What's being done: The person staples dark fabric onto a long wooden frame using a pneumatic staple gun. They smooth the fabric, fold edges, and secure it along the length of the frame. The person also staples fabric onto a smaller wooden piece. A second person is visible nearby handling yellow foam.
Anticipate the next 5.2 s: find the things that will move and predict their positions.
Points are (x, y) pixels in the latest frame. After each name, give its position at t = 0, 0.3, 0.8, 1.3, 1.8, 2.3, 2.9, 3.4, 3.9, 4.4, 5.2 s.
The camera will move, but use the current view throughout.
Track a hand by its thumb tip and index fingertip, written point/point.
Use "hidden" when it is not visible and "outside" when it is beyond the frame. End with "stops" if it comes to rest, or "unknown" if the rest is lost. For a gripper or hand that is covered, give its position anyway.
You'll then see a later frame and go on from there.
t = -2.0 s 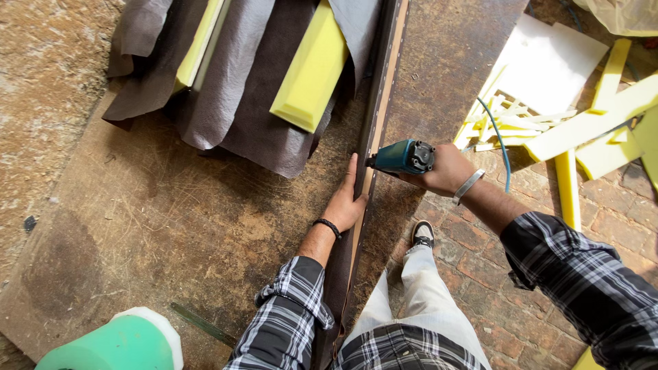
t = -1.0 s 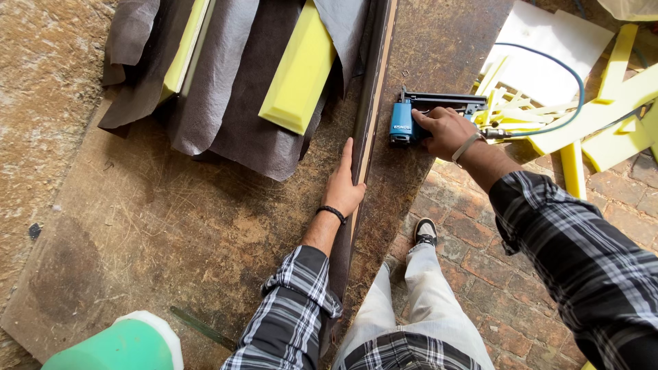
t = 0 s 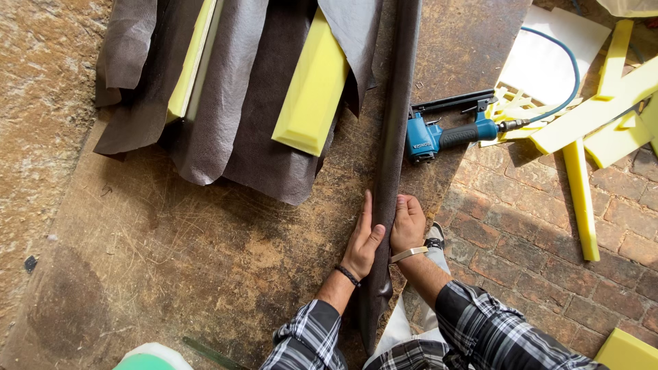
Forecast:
blue pneumatic staple gun: (447, 128) (447, 128) (447, 128) (429, 166) (421, 178) (418, 199) (468, 110) (468, 110) (468, 110) (468, 110) (441, 158)
long wooden strip upholstered in dark leather: (391, 154) (396, 141) (398, 126) (402, 118) (406, 124) (407, 129) (421, 82) (423, 102) (414, 89) (412, 77) (410, 70)
left hand: (380, 223)/(367, 189) (409, 212)/(391, 170) (388, 217)/(373, 176) (384, 211)/(371, 172) (387, 211)/(375, 167) (391, 210)/(377, 160) (419, 166)/(396, 126) (406, 175)/(393, 151) (411, 204)/(387, 170) (390, 202)/(370, 166) (387, 197)/(369, 163)
right hand: (404, 194)/(395, 199) (400, 193)/(395, 199) (432, 172)/(447, 131) (449, 189)/(456, 184) (437, 199)/(451, 197) (432, 221)/(440, 210) (423, 173)/(425, 169) (420, 180)/(406, 186) (411, 179)/(401, 187) (401, 172)/(404, 178) (451, 176)/(456, 162)

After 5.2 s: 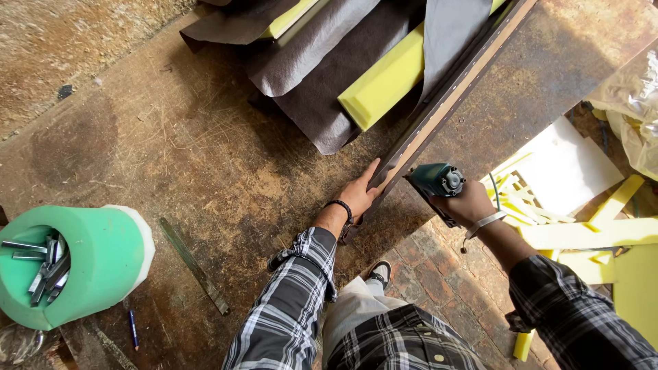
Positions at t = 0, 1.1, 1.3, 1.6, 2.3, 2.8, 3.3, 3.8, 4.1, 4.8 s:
blue pneumatic staple gun: (435, 182) (403, 192) (403, 193) (397, 203) (380, 222) (380, 225) (383, 227) (380, 218) (376, 223) (376, 223)
long wooden strip upholstered in dark leather: (448, 103) (451, 103) (450, 103) (442, 109) (432, 114) (433, 124) (422, 127) (430, 132) (428, 133) (647, 340)
left hand: (377, 193)/(377, 158) (377, 198)/(374, 158) (375, 210)/(374, 159) (354, 230)/(346, 206) (353, 226)/(346, 205) (352, 229)/(342, 203) (318, 213)/(324, 188) (317, 221)/(304, 168) (329, 239)/(328, 207) outside/(542, 355)
right hand: (434, 202)/(444, 195) (402, 207)/(415, 205) (400, 208)/(414, 209) (394, 221)/(408, 221) (380, 240)/(396, 239) (374, 240)/(388, 238) (381, 250)/(390, 220) (383, 236)/(366, 213) (370, 222)/(383, 206) outside

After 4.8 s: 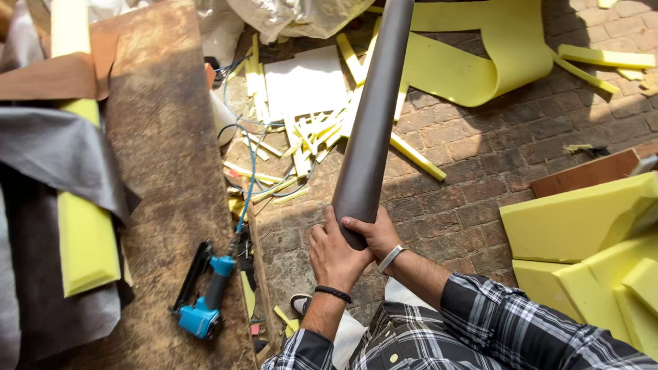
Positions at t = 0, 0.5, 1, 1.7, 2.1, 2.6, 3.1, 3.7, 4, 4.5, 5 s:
blue pneumatic staple gun: (206, 294) (206, 294) (206, 294) (225, 270) (221, 240) (181, 126) (164, 81) (151, 78) stops
long wooden strip upholstered in dark leather: (377, 108) (500, 139) (532, 107) (532, 107) hidden hidden hidden hidden hidden hidden hidden
dark leather sheet with tan backing: (57, 128) (57, 128) (57, 128) (57, 128) (57, 128) (57, 128) (29, 76) (41, 113) (61, 135) (161, 212) (121, 237)
long board padded with yellow foam: (80, 154) (80, 154) (80, 154) (80, 154) (80, 154) (80, 154) (80, 154) (66, 77) (70, 89) (161, 170) (164, 205)
left hand: (370, 239)/(324, 204) (492, 205)/(465, 161) (432, 206)/(420, 180) (270, 254)/(245, 240) (248, 255)/(235, 241) (155, 154)/(132, 164) (125, 179)/(124, 186) (114, 226)/(132, 248) (115, 266)/(133, 278) outside/(217, 366) outside
right hand: (345, 219)/(350, 209) (476, 181)/(469, 181) (477, 198)/(474, 209) (331, 200)/(334, 196) (263, 235)/(233, 230) (212, 115)/(198, 117) (169, 104)/(166, 101) (101, 104)/(120, 110) (114, 119)/(121, 123) (193, 190)/(210, 191) (166, 204)/(180, 210)

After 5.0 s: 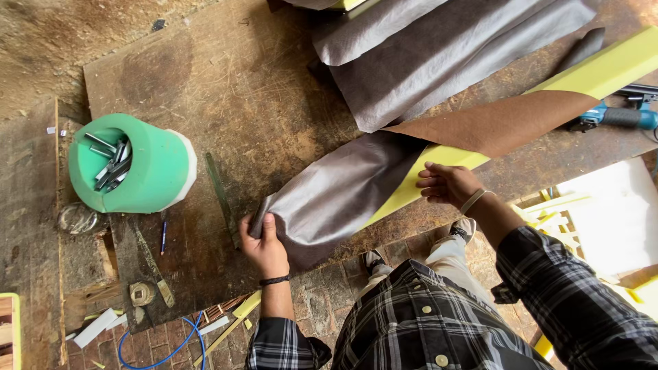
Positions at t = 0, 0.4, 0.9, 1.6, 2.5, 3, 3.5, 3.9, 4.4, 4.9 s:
dark leather sheet with tan backing: (401, 159) (378, 159) (424, 155) (483, 112) (409, 141) (401, 162) (402, 157) (409, 159) (405, 159) (429, 144)
left hand: (269, 214)/(263, 215) (224, 217)/(220, 210) (245, 184)/(242, 185) (267, 195)/(259, 200) (242, 222)/(247, 224) (268, 232)/(268, 247) (263, 239)/(265, 249) (271, 245)/(273, 253) (267, 245)/(259, 245) (355, 186)/(340, 171)
right hand: (430, 164)/(423, 176) (435, 134)/(429, 134) outside outside (457, 136)/(457, 141) (448, 150)/(449, 149) (436, 154)/(439, 155) (440, 161)/(443, 165) (439, 154)/(444, 150) (445, 155)/(447, 158)

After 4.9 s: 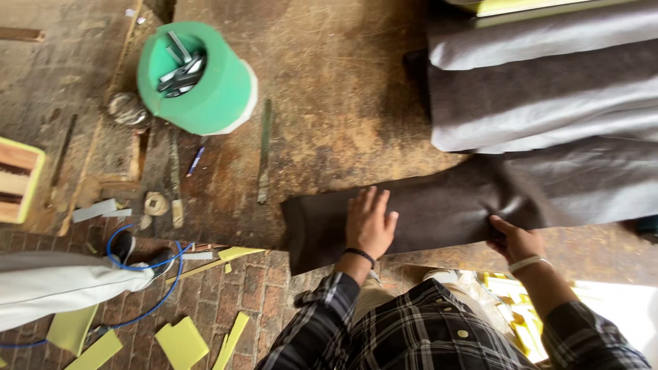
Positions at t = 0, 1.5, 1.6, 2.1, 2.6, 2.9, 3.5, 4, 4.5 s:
dark leather sheet with tan backing: (483, 200) (524, 184) (534, 184) (566, 177) (630, 151) (620, 197) (535, 291) (466, 326) (422, 279)
left hand: (393, 212)/(385, 191) (487, 206)/(477, 186) (490, 202)/(480, 183) (530, 218)/(527, 169) (549, 245)/(564, 194) (546, 231)/(570, 177) (488, 323)/(504, 262) (420, 362)/(383, 306) (397, 278)/(395, 239)
right hand: (494, 218)/(495, 221) outside outside outside (616, 253)/(610, 247) outside outside (547, 322)/(530, 305) (415, 296)/(414, 276)

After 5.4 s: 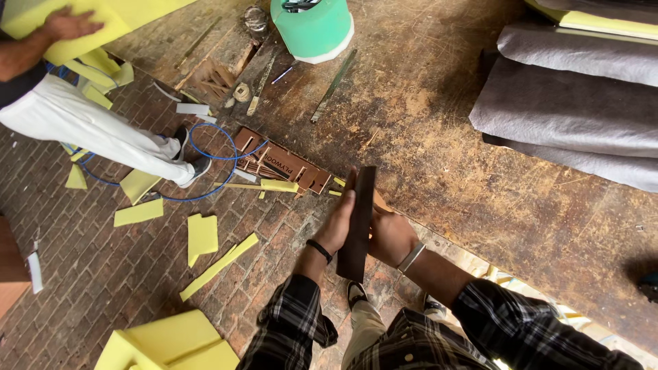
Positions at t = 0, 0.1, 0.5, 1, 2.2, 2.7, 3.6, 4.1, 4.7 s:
blue pneumatic staple gun: (650, 286) hidden hidden hidden (578, 241) (404, 189) (392, 208) (412, 198) (493, 214)
dark leather sheet with tan backing: (358, 224) (360, 231) (380, 219) (389, 207) (359, 206) (354, 208) (350, 202) (356, 207) (353, 211)
left hand: (353, 197)/(350, 176) (364, 197)/(356, 168) (384, 191)/(374, 163) (386, 185)/(378, 164) (359, 196)/(347, 165) (358, 200)/(348, 167) (356, 182)/(349, 159) (354, 183)/(348, 161) (358, 199)/(347, 169)
right hand: (362, 241)/(369, 229) (359, 238)/(365, 221) (397, 191)/(383, 201) (404, 185)/(393, 193) (550, 261)/(576, 258) (399, 215)/(399, 202) (395, 230)/(404, 219) (418, 219)/(427, 212) (421, 239)/(425, 203)

